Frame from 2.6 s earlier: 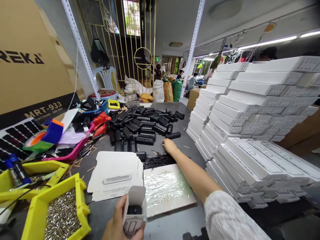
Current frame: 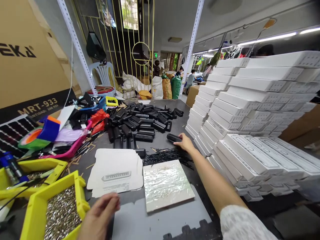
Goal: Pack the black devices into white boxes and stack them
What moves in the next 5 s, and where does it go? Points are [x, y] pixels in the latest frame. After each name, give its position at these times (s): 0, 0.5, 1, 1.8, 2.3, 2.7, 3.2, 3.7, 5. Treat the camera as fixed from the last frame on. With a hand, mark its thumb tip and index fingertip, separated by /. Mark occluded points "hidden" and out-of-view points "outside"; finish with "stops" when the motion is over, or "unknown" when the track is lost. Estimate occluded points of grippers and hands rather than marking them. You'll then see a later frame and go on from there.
white folding cardboard box: [116, 171] [116, 171] [116, 171] [119, 174] [132, 222] [135, 217] [140, 229] [127, 196] [144, 208]
black oblong device: [174, 138] [172, 188] [168, 191] [174, 184] [177, 185] [177, 185] [177, 185] [171, 193] hidden
left hand: [122, 197]/[122, 195] [150, 200]/[144, 195] [152, 204]/[146, 206] [123, 186]/[124, 186] [141, 222]/[149, 212] [140, 237]/[138, 199] [154, 226]/[137, 180] [120, 192]/[122, 184] [149, 217]/[140, 192]
right hand: [174, 141]/[176, 136] [178, 174]/[178, 176] [173, 174]/[174, 178] [171, 171]/[178, 158] [142, 218]/[140, 195] [153, 218]/[152, 213] [148, 225]/[138, 209] [170, 191]/[175, 176] [148, 201]/[144, 185]

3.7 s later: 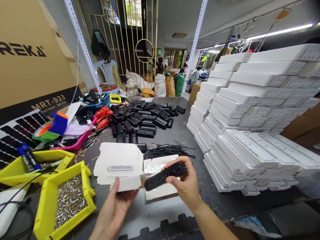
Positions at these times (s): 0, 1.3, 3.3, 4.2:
white folding cardboard box: [128, 183] [143, 193] [283, 145] [283, 145]
black oblong device: hidden hidden [154, 140] [156, 170]
black oblong device: hidden hidden [153, 144] [157, 186]
left hand: [122, 179]/[124, 173] [147, 201]/[140, 179] [96, 182]/[96, 180] [135, 180]/[138, 181]
right hand: [167, 178]/[172, 165] [147, 185]/[143, 172] [159, 142]/[160, 139] [168, 190]/[163, 180]

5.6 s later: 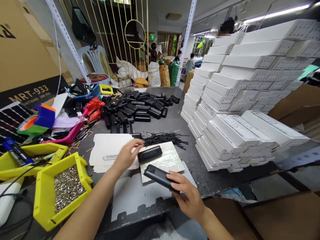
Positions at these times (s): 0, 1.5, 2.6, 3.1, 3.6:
black oblong device: [162, 178] [150, 196] [148, 198] [149, 199] [143, 199]
left hand: [139, 149]/[141, 149] [158, 183]/[157, 177] [159, 185]/[158, 177] [158, 179]/[158, 176] [153, 208]/[151, 195]
right hand: [177, 193]/[171, 188] [163, 171]/[164, 174] [156, 176]/[157, 179] [158, 177]/[160, 179] [145, 197]/[144, 185]

